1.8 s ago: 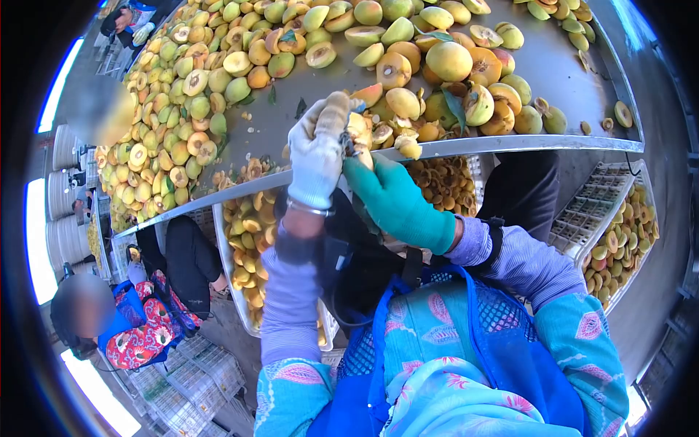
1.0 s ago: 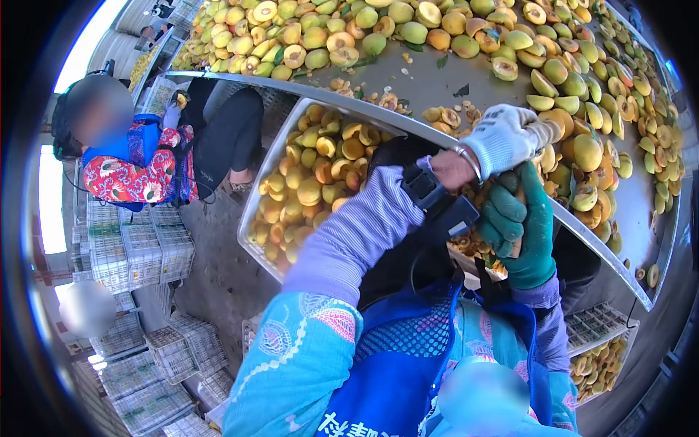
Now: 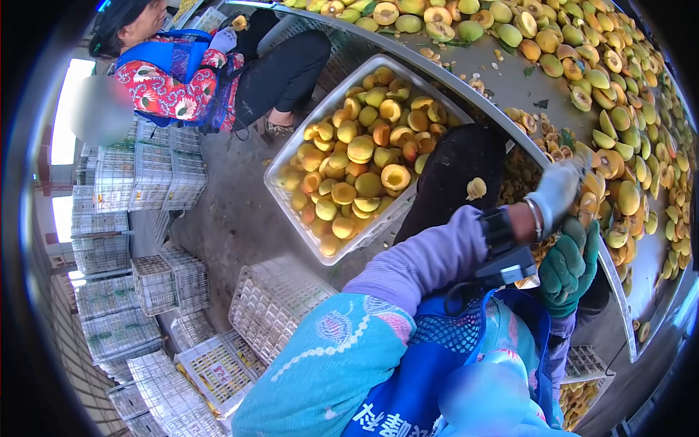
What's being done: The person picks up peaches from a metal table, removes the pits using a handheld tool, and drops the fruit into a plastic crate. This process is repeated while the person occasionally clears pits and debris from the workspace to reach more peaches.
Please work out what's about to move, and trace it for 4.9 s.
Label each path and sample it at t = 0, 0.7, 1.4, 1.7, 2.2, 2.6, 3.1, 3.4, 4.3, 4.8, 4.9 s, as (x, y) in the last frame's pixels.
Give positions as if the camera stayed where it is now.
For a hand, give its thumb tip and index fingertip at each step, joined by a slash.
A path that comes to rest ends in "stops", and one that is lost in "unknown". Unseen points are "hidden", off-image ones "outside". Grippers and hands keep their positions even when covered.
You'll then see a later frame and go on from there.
wooden-handled pitting tool: (584, 219) (539, 218) (609, 248) (609, 191) (583, 193) (577, 199) (571, 208) (579, 208) (588, 215) (578, 210) (583, 206)
peach half: (586, 156) (586, 156) (595, 148) (577, 164) (568, 171) (577, 184) (572, 190) (566, 185) (600, 197) hidden hidden
left hand: (577, 157)/(589, 166) (338, 111)/(334, 107) (600, 166)/(608, 154) (601, 177)/(600, 163) (592, 148)/(592, 149) (600, 169)/(601, 171) (596, 181)/(593, 176) (592, 169)/(589, 181) (603, 174)/(608, 177) (302, 155)/(290, 147) (308, 171)/(299, 162)
right hand: (593, 223)/(584, 243) (545, 201)/(533, 214) (611, 233)/(593, 239) (604, 194)/(596, 184) (578, 199)/(577, 201) (570, 204)/(571, 200) (563, 210)/(562, 209) (578, 208)/(558, 223) (599, 220)/(588, 238) (594, 191)/(580, 199) (599, 187)/(583, 195)

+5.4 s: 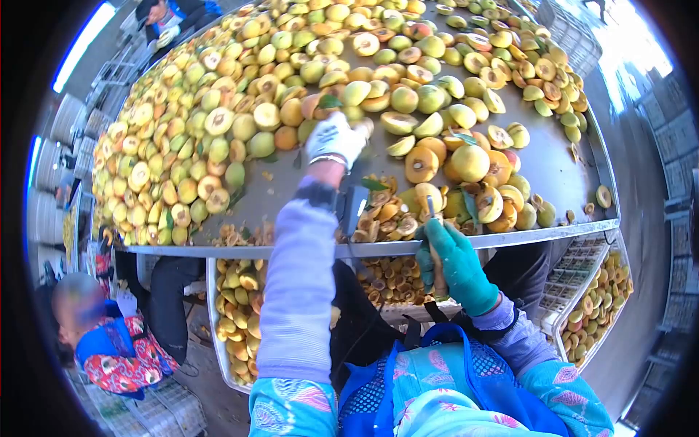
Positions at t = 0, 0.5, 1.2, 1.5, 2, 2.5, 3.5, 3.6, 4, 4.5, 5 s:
wooden-handled pitting tool: (435, 229) (388, 235) (387, 264) (391, 270) (399, 281) (422, 272) (483, 207) (469, 214) (400, 242) (395, 262) (406, 279)
peach half: (359, 127) (362, 219) (378, 235) (406, 218) (422, 225) (312, 281) hidden hidden hidden hidden hidden
peach half: (401, 146) (401, 146) (401, 146) (401, 146) (401, 146) (401, 146) (408, 174) (396, 176) (369, 217) (382, 240) (414, 233)
left hand: (359, 125)/(338, 125) (337, 197)/(365, 189) (360, 213)/(385, 216) (392, 223)/(398, 218) (421, 234)/(427, 225) (297, 289)/(294, 275) (419, 179)/(415, 159) (408, 182)/(399, 162) (360, 205)/(366, 193) (377, 215)/(386, 217) (395, 228)/(400, 215)
right hand: (434, 221)/(423, 240) (383, 249)/(391, 245) (381, 276)/(377, 279) (394, 270)/(390, 292) (413, 271)/(402, 301) (441, 270)/(434, 297) (477, 219)/(473, 223) (465, 228)/(461, 232) (397, 260)/(406, 246) (391, 275)/(395, 264) (408, 280)/(402, 311)

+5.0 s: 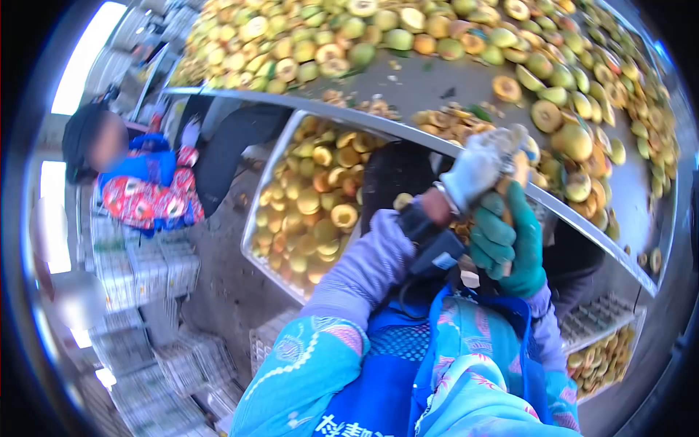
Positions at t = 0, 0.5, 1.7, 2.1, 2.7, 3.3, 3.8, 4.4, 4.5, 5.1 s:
wooden-handled pitting tool: (516, 180) (515, 188) (533, 214) (491, 220) (494, 200) (542, 152) (504, 163) (517, 176) (514, 178) (514, 193)
peach half: (519, 164) (508, 162) (509, 176) (313, 201) hidden hidden hidden hidden hidden hidden
peach half: (506, 88) (506, 88) (506, 88) (506, 88) (506, 88) (503, 121) (483, 145) (504, 157) (502, 160) (519, 171)
left hand: (515, 141)/(520, 136) (504, 133)/(518, 134) (509, 130)/(534, 153) (297, 191)/(303, 178) (291, 137)/(279, 137) (523, 100)/(523, 103) (479, 111)/(499, 123) (505, 122)/(517, 130) (505, 124)/(517, 133) (520, 149)/(529, 152)
right hand: (515, 184)/(500, 209) (519, 195)/(492, 216) (548, 212)/(543, 244) (493, 207)/(482, 224) (491, 204)/(486, 222) (531, 166)/(536, 160) (491, 175)/(498, 172) (501, 184)/(499, 181) (500, 185)/(498, 185) (521, 188)/(504, 214)

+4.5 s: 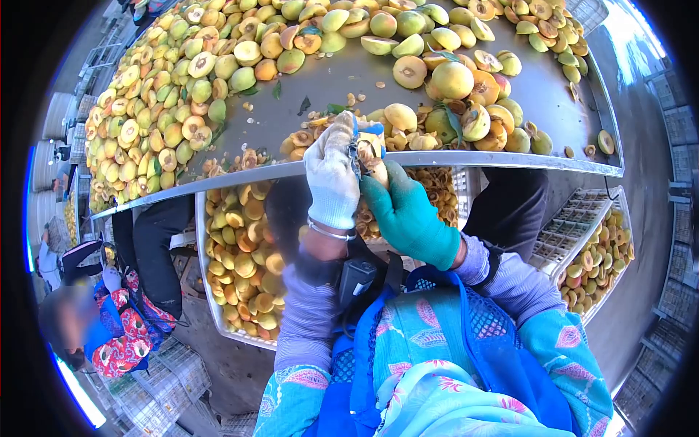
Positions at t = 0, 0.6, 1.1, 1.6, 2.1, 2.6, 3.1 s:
wooden-handled pitting tool: (376, 168) (382, 184) (383, 187) (380, 172) (363, 65) (273, 114) (282, 106)
peach half: (368, 149) (389, 151) (396, 144) (345, 162) hidden hidden hidden
left hand: (341, 119)/(364, 117) (374, 131)/(387, 128) (377, 128)/(395, 139) (307, 146)/(323, 143) (203, 295)/(203, 298) (216, 280)/(214, 283) (224, 199)/(212, 193)
right hand: (367, 182)/(371, 179) (386, 175)/(380, 212) (383, 188)/(354, 215) (370, 174)/(367, 214) (349, 80)/(362, 67) (252, 153)/(258, 143) (271, 176)/(270, 169)

